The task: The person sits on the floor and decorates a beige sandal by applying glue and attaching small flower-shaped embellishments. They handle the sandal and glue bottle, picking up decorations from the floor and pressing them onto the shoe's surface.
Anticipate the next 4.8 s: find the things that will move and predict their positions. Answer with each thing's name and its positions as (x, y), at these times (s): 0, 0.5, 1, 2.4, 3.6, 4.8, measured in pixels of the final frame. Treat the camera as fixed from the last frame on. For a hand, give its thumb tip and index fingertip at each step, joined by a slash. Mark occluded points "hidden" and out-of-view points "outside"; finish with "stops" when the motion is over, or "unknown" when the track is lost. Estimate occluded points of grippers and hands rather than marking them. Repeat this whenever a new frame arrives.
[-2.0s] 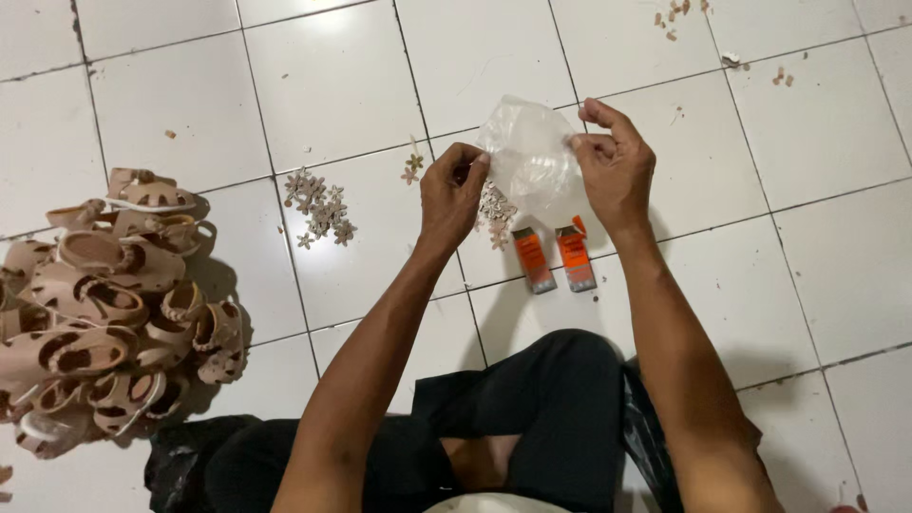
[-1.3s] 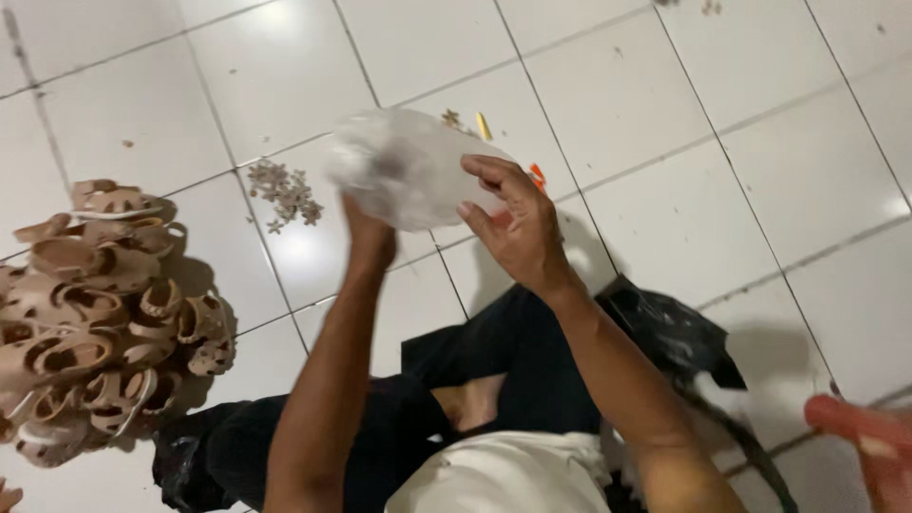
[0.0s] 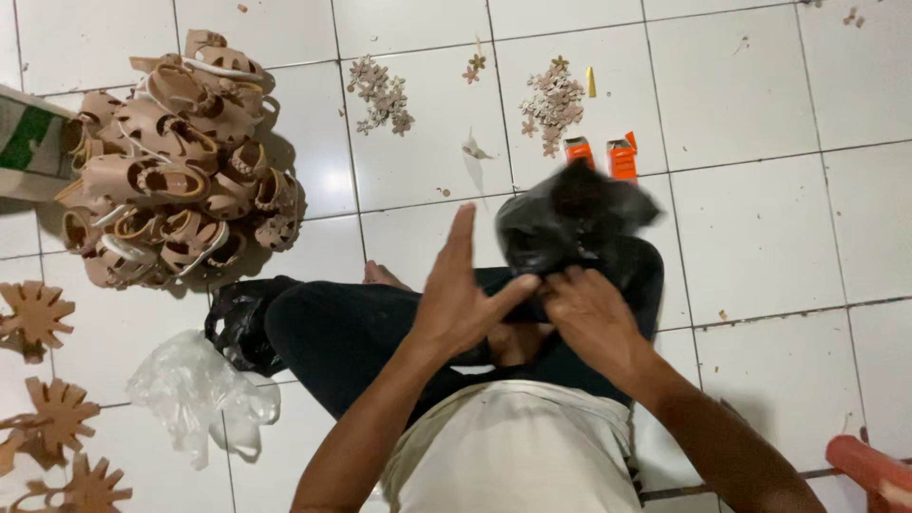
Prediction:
larger black plastic bag: (573, 221) (553, 223) (528, 242) outside outside (303, 127)
orange glue box: (579, 152) (579, 152) (579, 152) (579, 152) (579, 152) (580, 180)
left hand: (522, 280)/(464, 210) (487, 233)/(499, 229) (523, 193)/(532, 159) (361, 234)/(345, 222) (442, 33)/outside (300, 191)/(298, 162)
right hand: (564, 309)/(554, 295) (634, 229)/(617, 220) (583, 230)/(551, 224) outside outside (568, 185)/(604, 162)

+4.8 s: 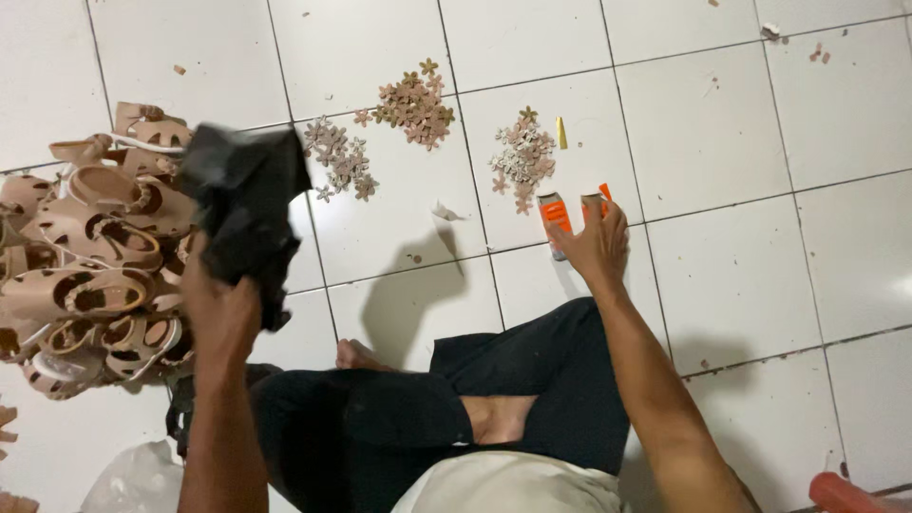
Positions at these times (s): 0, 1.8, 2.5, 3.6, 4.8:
larger black plastic bag: (245, 207) outside stops
smaller black plastic bag: (192, 406) (192, 498) (201, 495) stops
orange glue box with open flap: (596, 214) (589, 238) stops
beige sandal with several flowers: hidden hidden hidden (324, 315) (327, 353)
left hand: (250, 272)/(245, 238) (221, 440)/(192, 421) (455, 334)/(427, 345) (335, 274)/(319, 267) (348, 291)/(396, 267)
right hand: (544, 228)/(580, 201) (590, 345)/(602, 303) (670, 361)/(661, 335) (394, 316)/(400, 261) (395, 366)/(399, 295)

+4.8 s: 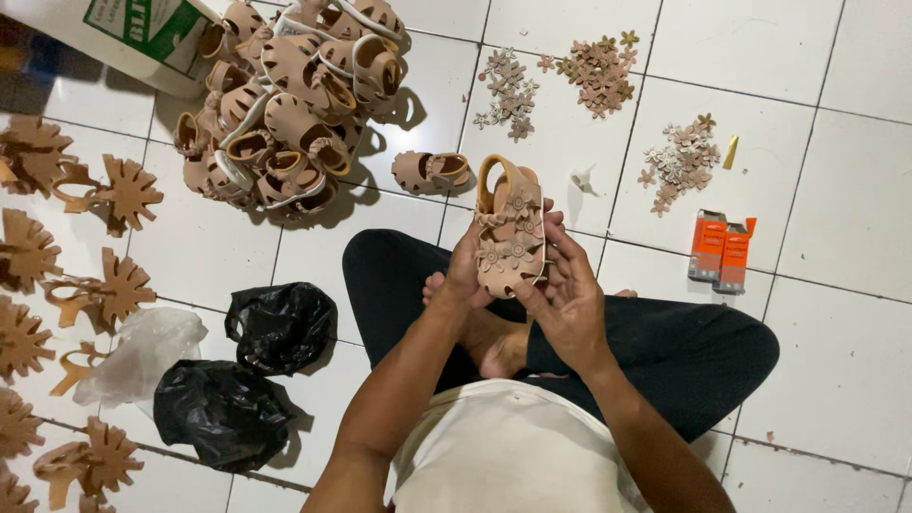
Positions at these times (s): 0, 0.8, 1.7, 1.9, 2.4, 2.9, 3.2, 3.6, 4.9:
beige sandal with several flowers: (509, 228) (519, 249) (536, 246) (537, 244) (545, 257) (887, 218) (890, 200) (894, 176) (894, 176)
beige sandal with braided strap: (430, 172) (430, 172) (430, 172) (430, 172) (430, 172) (433, 169) (450, 161) (536, 227) (517, 275)
left hand: (489, 203)/(543, 200) (488, 212)/(541, 216) (497, 215)/(552, 226) (498, 217)/(548, 223) (519, 225)/(557, 237) (444, 183)/(438, 146) (462, 167)/(453, 152) (486, 201)/(485, 178) (493, 224)/(530, 244)
right hand: (519, 284)/(548, 223) (529, 288)/(551, 248) (542, 288)/(550, 271) (561, 281)/(570, 264) (562, 266)/(567, 249) (852, 207)/(879, 205) (762, 233)/(774, 216) (529, 262)/(542, 225) (574, 245)/(572, 241)

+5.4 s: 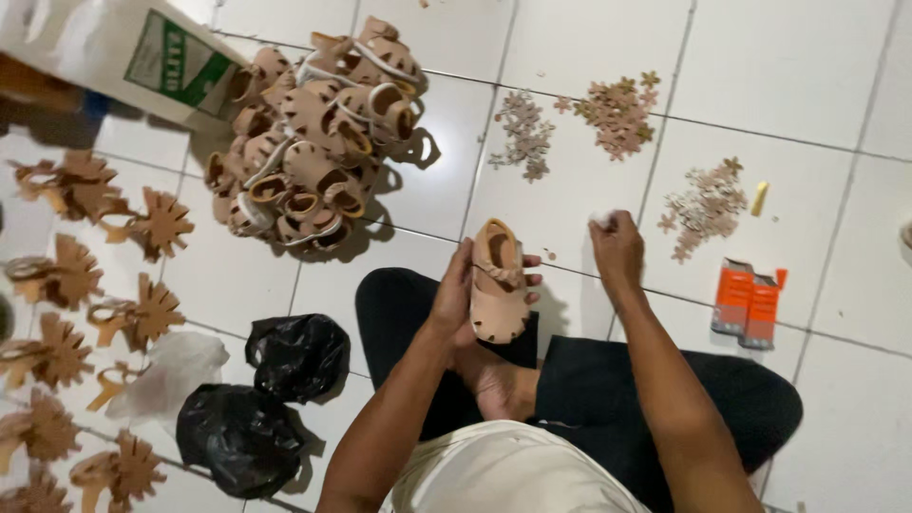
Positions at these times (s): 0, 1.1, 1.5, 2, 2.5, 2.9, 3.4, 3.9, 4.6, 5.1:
beige sandal with braided strap: (497, 282) (519, 265) (525, 277) (522, 263) (514, 271) (559, 299) (541, 267) (546, 264) stops
small white glue bottle: (604, 221) (646, 339) (647, 348) (667, 367) (658, 373) (614, 309) (668, 375) (649, 374) stops
left hand: (468, 241)/(522, 248) (496, 223)/(549, 229) (505, 236)/(552, 240) (495, 229)/(552, 232) (491, 232)/(552, 245) (535, 257)/(588, 269) (513, 239)/(568, 252) (520, 238)/(571, 243) (525, 239)/(575, 245) (525, 242)/(575, 249)
right hand: (586, 212)/(604, 211) (643, 353)/(643, 334) (651, 360)/(648, 338) (661, 375)/(675, 358) (649, 376)/(665, 367) (617, 323)/(615, 305) (664, 381)/(678, 368) (642, 378)/(656, 368) stops

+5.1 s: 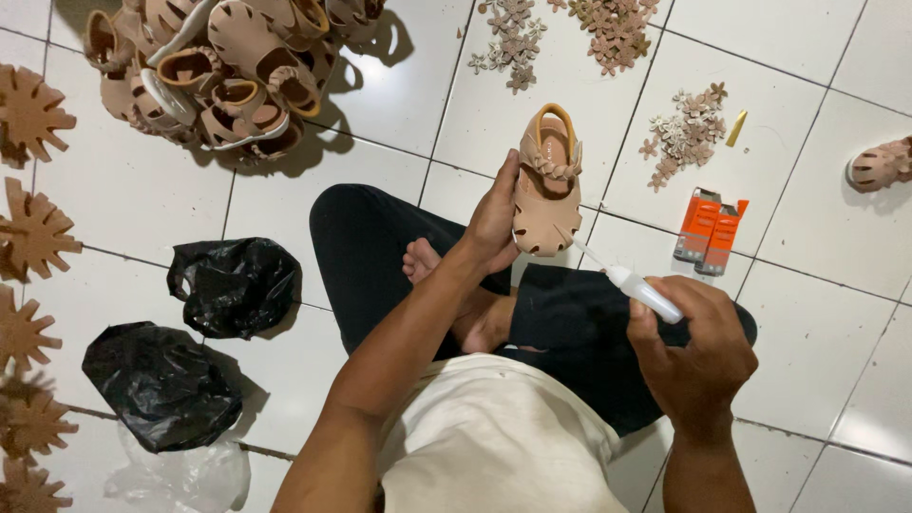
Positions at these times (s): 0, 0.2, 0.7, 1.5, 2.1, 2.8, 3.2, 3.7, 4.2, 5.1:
beige sandal with braided strap: (547, 181) (548, 181) (552, 182) (551, 180) (559, 184) (557, 185) (555, 185) (555, 189) (554, 191) (485, 186)
small white glue bottle: (643, 294) (644, 294) (647, 295) (661, 292) (662, 295) (660, 295) (657, 293) (651, 291) (646, 292) (588, 165)
left hand: (511, 154)/(562, 166) (513, 155)/(565, 166) (516, 158)/(563, 163) (515, 156)/(561, 160) (522, 160)/(566, 165) (521, 161)/(564, 166) (519, 161)/(564, 163) (521, 164)/(568, 168) (520, 165)/(567, 172) (459, 155)/(503, 158)
right hand: (639, 295)/(657, 283) (643, 296)/(659, 283) (645, 296)/(664, 287) (662, 293)/(673, 285) (660, 294)/(678, 290) (661, 293)/(675, 291) (659, 290)/(671, 288) (651, 293)/(669, 288) (646, 296)/(664, 287) (578, 169)/(591, 162)

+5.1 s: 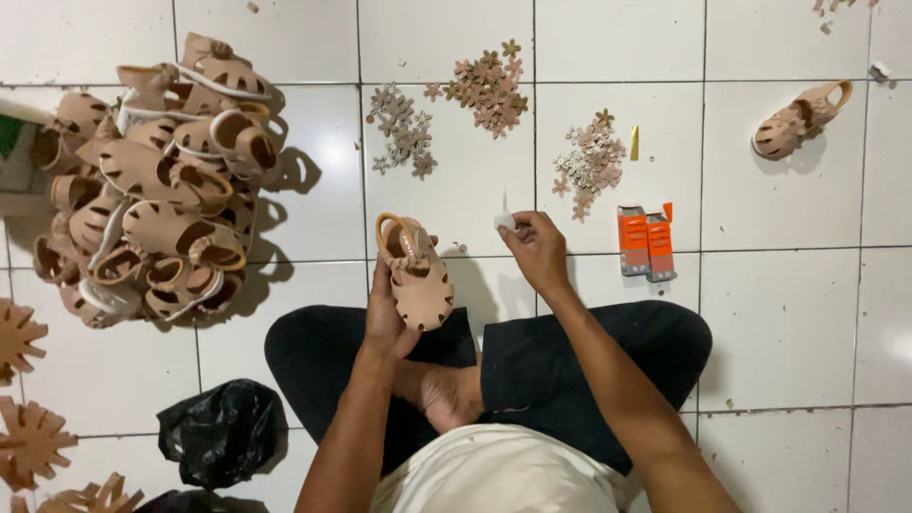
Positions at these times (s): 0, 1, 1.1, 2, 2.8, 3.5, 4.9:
beige sandal with braided strap: (415, 272) (432, 271) (438, 268) (471, 264) (473, 269) (474, 271) (502, 301)
small white glue bottle: (506, 221) (495, 181) stops
single beige flower embellishment: (580, 211) (570, 193) (569, 195) (488, 317) (485, 308) (482, 309) (495, 335)
left hand: (380, 254)/(424, 242) (401, 251)/(442, 245) (404, 249)/(447, 243) (433, 246)/(480, 244) (434, 253)/(487, 250) (434, 256)/(484, 250) (476, 270)/(517, 283)
right hand: (499, 226)/(510, 215) (551, 178)/(564, 180) (552, 179)/(563, 181) (502, 321)/(504, 315) (497, 310)/(504, 310) (494, 308)/(500, 311) (498, 340)/(501, 334)

